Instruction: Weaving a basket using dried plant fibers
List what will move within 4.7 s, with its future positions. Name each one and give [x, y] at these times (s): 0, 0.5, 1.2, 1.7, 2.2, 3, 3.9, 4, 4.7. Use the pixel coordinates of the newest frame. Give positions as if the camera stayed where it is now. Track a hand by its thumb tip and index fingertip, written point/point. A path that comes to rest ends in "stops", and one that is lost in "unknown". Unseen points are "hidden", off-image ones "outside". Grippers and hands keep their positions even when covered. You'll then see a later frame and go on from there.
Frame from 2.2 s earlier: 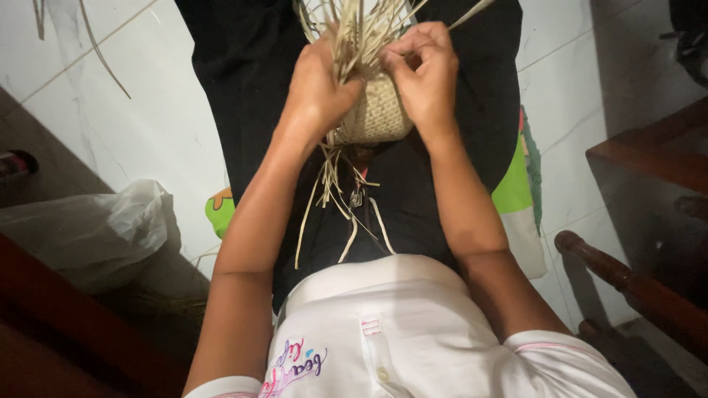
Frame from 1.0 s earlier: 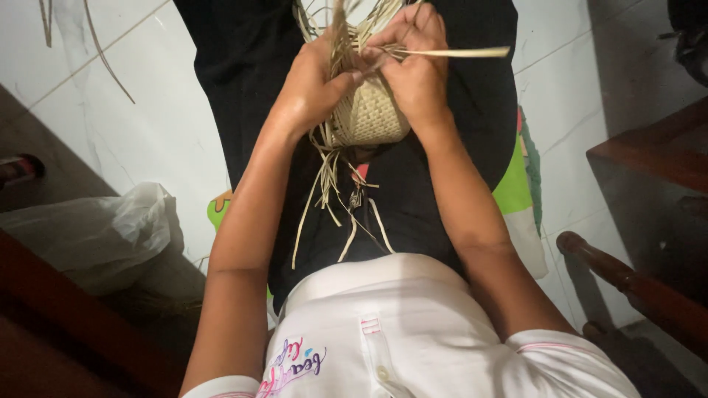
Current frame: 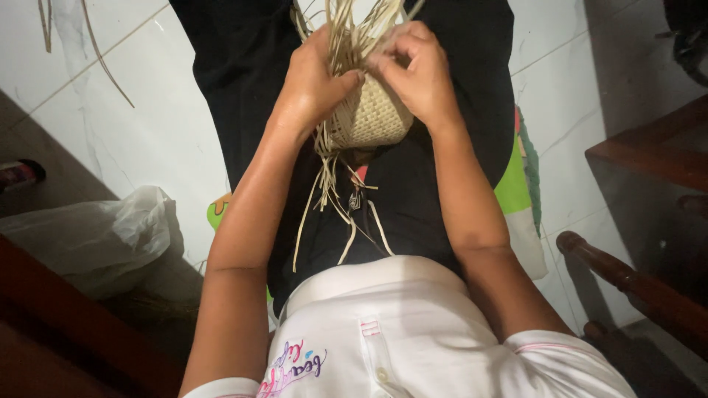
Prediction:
left hand: [356, 72]/[356, 50] [354, 70]/[354, 42] [354, 64]/[353, 48] [357, 63]/[351, 44] [359, 61]/[355, 58] [352, 58]/[347, 50] [357, 55]/[348, 42] [355, 57]/[349, 44] [357, 51]/[349, 40]
right hand: [372, 58]/[387, 64] [357, 49]/[363, 45] [388, 34]/[399, 51] [369, 52]/[379, 52] [368, 45]/[374, 39] [378, 35]/[394, 50] [366, 31]/[370, 29] [362, 31]/[364, 30] [368, 33]/[382, 43]

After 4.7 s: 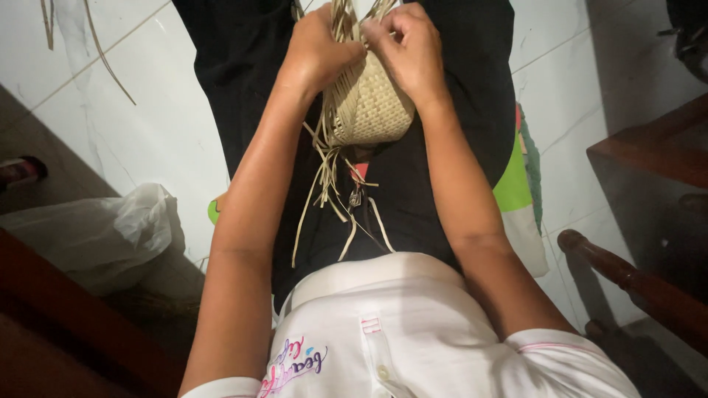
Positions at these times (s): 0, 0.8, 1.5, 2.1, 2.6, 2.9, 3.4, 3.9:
left hand: [358, 46]/[350, 34] [358, 40]/[350, 34] [355, 40]/[350, 32] [359, 35]/[350, 36] [357, 40]/[349, 36] [275, 27]/[269, 5] [353, 183]/[312, 112] [357, 136]/[320, 70]
right hand: [368, 27]/[382, 38] [365, 25]/[364, 23] [389, 13]/[383, 27] [368, 18]/[388, 43] [372, 20]/[395, 41] [372, 22]/[393, 35] [375, 19]/[398, 37] [376, 22]/[392, 34]

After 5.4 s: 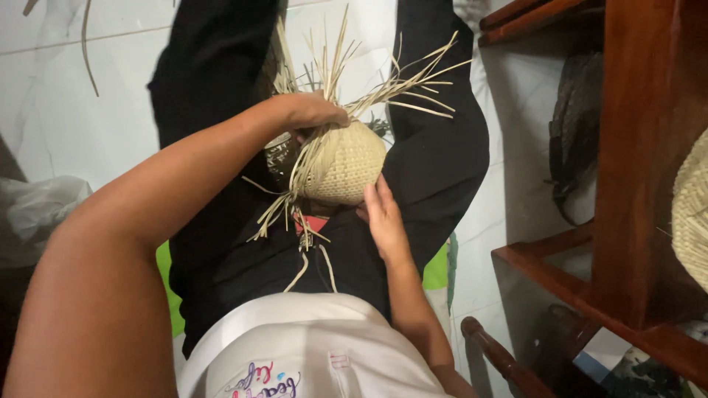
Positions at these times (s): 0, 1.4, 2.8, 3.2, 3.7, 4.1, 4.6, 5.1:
partly woven straw basket: [337, 158] [320, 156] [312, 156] [315, 160] stops
left hand: [347, 130]/[323, 119] [245, 204]/[285, 123] [297, 189]/[306, 167] [270, 196]/[294, 192] [304, 193]/[299, 189] [297, 191]/[306, 190] [298, 189]/[295, 182] [298, 187]/[301, 187]
right hand: [367, 178]/[376, 168] [362, 184]/[372, 177] [316, 187]/[320, 183] [318, 183]/[324, 180] [320, 183]/[322, 180] [315, 203]/[313, 203] [291, 189]/[294, 190] [311, 190]/[316, 185]

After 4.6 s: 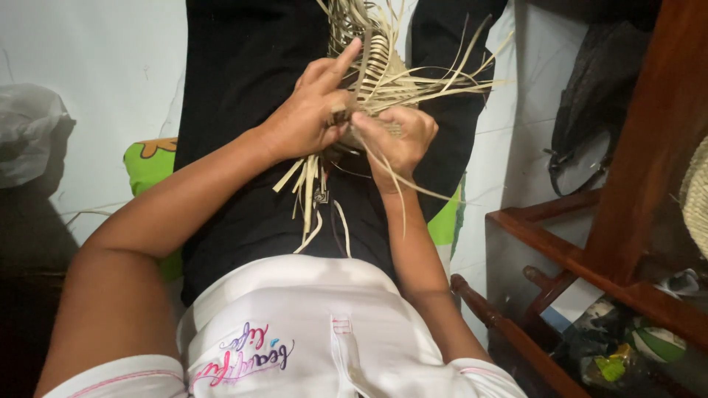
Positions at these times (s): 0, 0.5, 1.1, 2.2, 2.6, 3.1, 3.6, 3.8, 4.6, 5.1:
left hand: [344, 123]/[345, 115] [347, 120]/[352, 120] [352, 105]/[349, 103] [352, 106]/[371, 79] [354, 122]/[353, 121] [346, 114]/[364, 88] [349, 122]/[361, 78] [347, 118]/[362, 117] [347, 119]/[355, 99] [354, 119]/[355, 101]
right hand: [356, 117]/[361, 118] [367, 124]/[374, 119] [373, 113]/[380, 119] [372, 113]/[379, 119] [372, 114]/[379, 118] [371, 109]/[376, 116] [379, 119]/[384, 114] [376, 101]/[383, 97] [391, 114]/[396, 120] [371, 119]/[377, 113]

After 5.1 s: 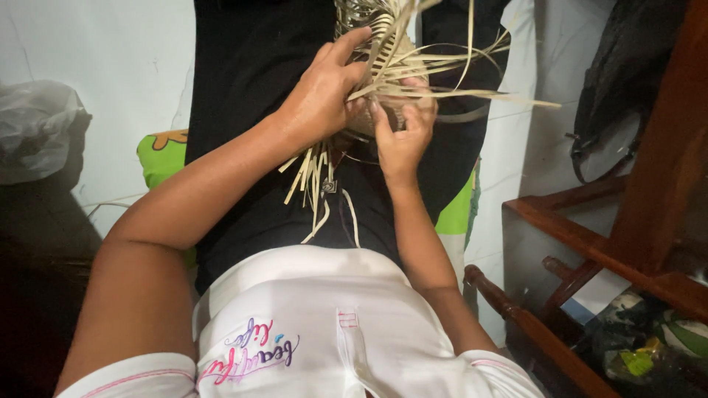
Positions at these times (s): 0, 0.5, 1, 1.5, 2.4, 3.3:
left hand: [361, 103]/[362, 84] [362, 98]/[367, 76] [353, 97]/[356, 86] [365, 97]/[363, 80] [362, 94]/[367, 78] [365, 91]/[380, 81]
right hand: [378, 102]/[385, 96] [381, 84]/[386, 86] [391, 100]/[394, 79] [383, 95]/[389, 91] [386, 92]/[398, 77] [396, 67]/[404, 61]

